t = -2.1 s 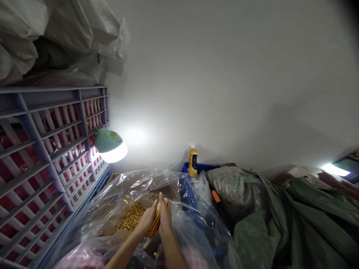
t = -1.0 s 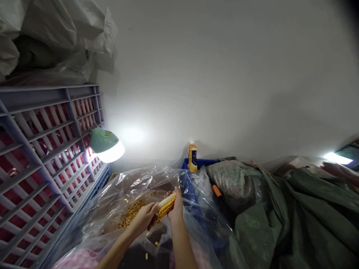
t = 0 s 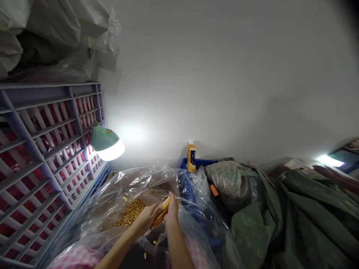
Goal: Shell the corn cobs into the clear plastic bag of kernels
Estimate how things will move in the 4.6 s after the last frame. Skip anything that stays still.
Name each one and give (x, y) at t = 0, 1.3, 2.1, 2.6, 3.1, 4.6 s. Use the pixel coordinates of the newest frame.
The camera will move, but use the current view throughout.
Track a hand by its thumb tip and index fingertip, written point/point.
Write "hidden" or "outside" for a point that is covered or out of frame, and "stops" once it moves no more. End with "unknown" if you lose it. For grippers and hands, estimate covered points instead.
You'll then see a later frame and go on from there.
partly shelled yellow corn cob: (162, 211) (154, 209) (155, 206) (155, 207) (155, 206) (162, 212)
left hand: (161, 203)/(160, 215) (157, 193)/(160, 205) (156, 191)/(159, 205) (159, 193)/(162, 199) (158, 192)/(162, 197) (159, 202)/(157, 215)
right hand: (170, 192)/(169, 196) (164, 189)/(153, 194) (163, 188)/(153, 191) unknown

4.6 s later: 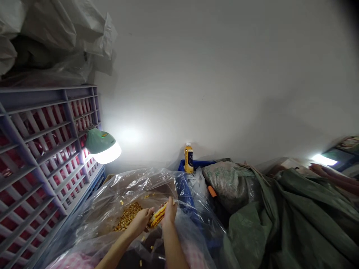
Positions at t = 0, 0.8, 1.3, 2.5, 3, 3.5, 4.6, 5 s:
partly shelled yellow corn cob: (159, 214) (161, 211) (166, 205) (158, 211) (155, 206) (153, 211) (158, 216) (160, 214)
left hand: (156, 205)/(154, 218) (158, 216)/(151, 225) (156, 207)/(159, 207) (161, 206)/(161, 214) (158, 200)/(158, 206) (151, 196)/(157, 206) (161, 209)/(157, 228) (154, 202)/(152, 210)
right hand: (170, 195)/(168, 201) (172, 195)/(170, 200) (178, 193)/(176, 196) (165, 189)/(162, 195) (165, 189)/(155, 196) unknown

